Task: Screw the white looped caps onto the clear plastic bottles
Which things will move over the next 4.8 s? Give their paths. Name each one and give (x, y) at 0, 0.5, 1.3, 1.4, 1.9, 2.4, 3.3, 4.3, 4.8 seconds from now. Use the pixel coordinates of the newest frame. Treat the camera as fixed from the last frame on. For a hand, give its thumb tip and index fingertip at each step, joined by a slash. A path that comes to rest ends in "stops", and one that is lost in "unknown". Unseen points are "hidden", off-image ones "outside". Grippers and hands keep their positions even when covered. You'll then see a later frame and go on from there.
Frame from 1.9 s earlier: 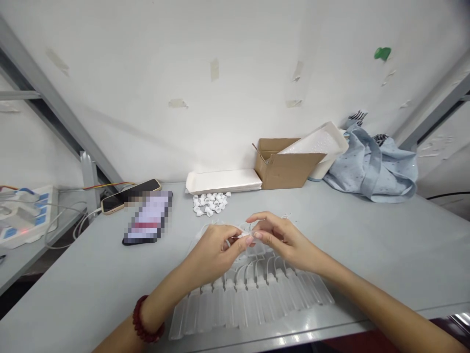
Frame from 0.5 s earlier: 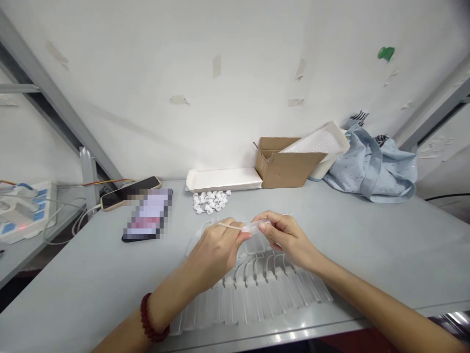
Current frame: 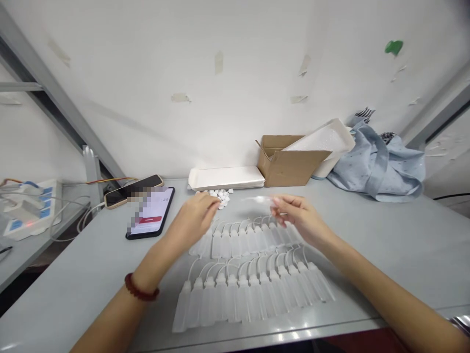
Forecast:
clear plastic bottle with white cap: (266, 201) (282, 191) (287, 194) stops
clear plastic bottle: (295, 233) (295, 233) (301, 233) (300, 232) (300, 217) (267, 224) (263, 231) (263, 234) (266, 234)
white looped cap: hidden hidden (206, 205) (207, 204) (226, 209) (247, 225) (251, 231) stops
left hand: (217, 205)/(221, 208) (214, 208)/(216, 207) (208, 205)/(208, 208) (211, 205)/(210, 205) (231, 206)/(228, 210) (250, 223)/(249, 225) (257, 230)/(253, 231) (257, 234)/(256, 236) (257, 238)/(260, 234)
right hand: (274, 199)/(270, 208) (286, 193)/(284, 188) (300, 231)/(318, 239) (300, 231)/(316, 240) (296, 213)/(307, 222) (264, 225)/(269, 222) (268, 227)/(264, 228) (263, 233)/(263, 232) (262, 233)/(263, 231)

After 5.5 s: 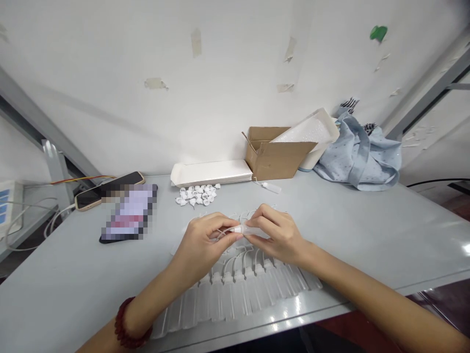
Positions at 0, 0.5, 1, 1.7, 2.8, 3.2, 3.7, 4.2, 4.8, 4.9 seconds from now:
clear plastic bottle: (251, 230) (250, 231) (250, 228) (247, 226) (248, 227) (247, 227) (260, 189) (270, 191) (268, 199) (268, 199)
white looped cap: (238, 229) (238, 228) (237, 229) (236, 228) (237, 228) (238, 229) (251, 186) (261, 190) (260, 196) (259, 196)
left hand: (242, 233)/(242, 230) (240, 230)/(243, 235) (240, 227)/(238, 243) (241, 226)/(235, 250) (238, 228)/(236, 241) (238, 232)/(236, 238) (196, 199)/(203, 195) (184, 204)/(189, 199) (187, 208)/(191, 205) (187, 209)/(191, 206)
right hand: (248, 228)/(249, 228) (245, 236)/(245, 229) (244, 233)/(245, 225) (248, 231)/(242, 221) (249, 224)/(242, 227) (248, 221)/(249, 236) (263, 193)/(258, 191) (271, 193)/(268, 188) (275, 196)/(280, 204) (275, 201)/(286, 212)

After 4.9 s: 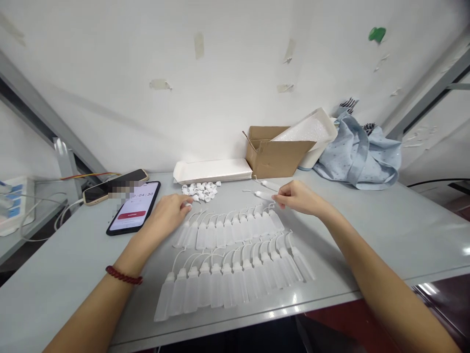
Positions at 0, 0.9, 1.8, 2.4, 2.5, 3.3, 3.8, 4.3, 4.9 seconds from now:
clear plastic bottle: (277, 222) (277, 222) (280, 218) (278, 216) (276, 211) (254, 230) (253, 231) (248, 220) (250, 219)
white looped cap: (189, 205) (189, 208) (200, 204) (214, 210) (216, 210) (236, 221) stops
left hand: (188, 205)/(192, 203) (188, 208)/(188, 212) (205, 206)/(201, 206) (219, 212)/(216, 211) (221, 212)/(219, 212) (238, 225)/(243, 222) (239, 226)/(244, 226) (238, 223)/(239, 232) (239, 224)/(242, 227)
right hand: (274, 198)/(284, 208) (270, 197)/(270, 194) (276, 210)/(288, 216) (276, 214)/(286, 220) (275, 210)/(284, 216) (263, 238)/(250, 234) (258, 236)/(249, 237) (249, 216)/(243, 219) (250, 207)/(248, 218)

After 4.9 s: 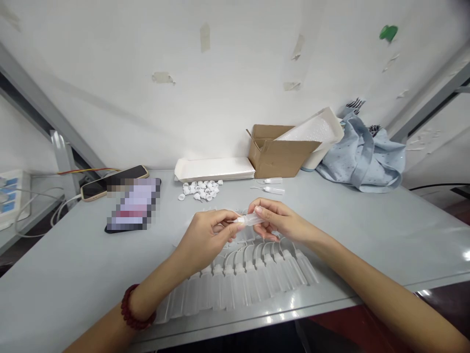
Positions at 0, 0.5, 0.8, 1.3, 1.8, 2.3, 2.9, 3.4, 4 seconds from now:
left hand: (242, 224)/(245, 228) (241, 218)/(234, 241) (243, 222)/(239, 237) (242, 227)/(245, 225) (239, 218)/(227, 244) (242, 228)/(239, 230) (246, 227)/(238, 242) (242, 223)/(239, 226) (241, 229)/(241, 235)
right hand: (254, 208)/(251, 218) (251, 212)/(251, 219) (251, 211)/(251, 218) (252, 207)/(251, 218) (250, 214)/(250, 220) (251, 209)/(249, 221) (252, 209)/(251, 220) (249, 220)/(244, 217) (251, 221)/(247, 218)

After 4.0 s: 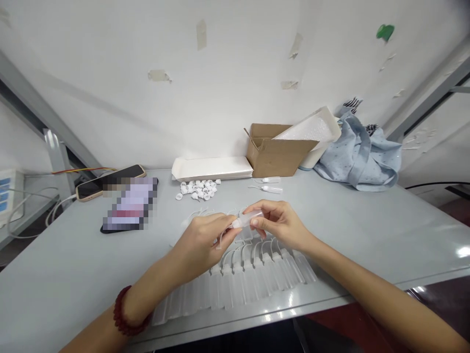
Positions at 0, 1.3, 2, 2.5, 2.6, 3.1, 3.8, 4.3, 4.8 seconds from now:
clear plastic bottle: (250, 219) (253, 228) (245, 224) (249, 205) (262, 193) (270, 189) (273, 189) (272, 193) (272, 193)
white looped cap: (236, 224) (243, 233) (235, 229) (239, 207) (253, 193) (261, 189) (264, 188) (263, 192) (263, 192)
white looped cap: hidden hidden hidden hidden hidden hidden hidden (185, 202) (211, 204)
left hand: (238, 228)/(238, 235) (241, 236)/(236, 242) (236, 233)/(213, 246) (227, 218)/(224, 225) (215, 208)/(217, 208) (183, 202)/(185, 195) (181, 201)/(186, 193) (186, 202)/(184, 205) (213, 206)/(212, 203)
right hand: (248, 220)/(245, 218) (249, 206)/(251, 230) (246, 219)/(242, 222) (254, 199)/(251, 202) (260, 192)/(255, 190) (267, 191)/(267, 188) (275, 190)/(271, 185) (266, 206)/(274, 210) (267, 221)/(281, 226)

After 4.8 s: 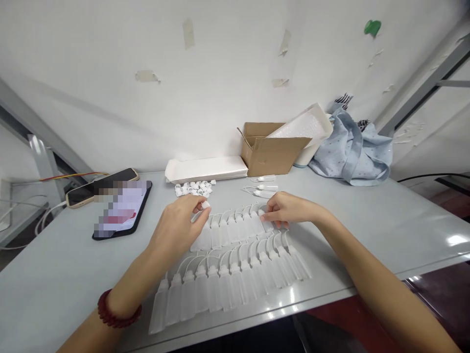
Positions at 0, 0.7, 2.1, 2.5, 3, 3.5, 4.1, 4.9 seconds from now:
clear plastic bottle: (266, 222) (269, 205) (239, 224) (242, 222) stops
white looped cap: (206, 205) (206, 205) (227, 226) (229, 223) stops
left hand: (207, 207)/(207, 204) (208, 208)/(209, 204) (232, 227)/(228, 234) (235, 228)/(229, 227) (233, 214)/(228, 232) (235, 224)/(230, 229) (236, 221)/(231, 231) (236, 219)/(235, 235)
right hand: (263, 220)/(277, 224) (267, 204)/(273, 208) (243, 225)/(236, 224) stops

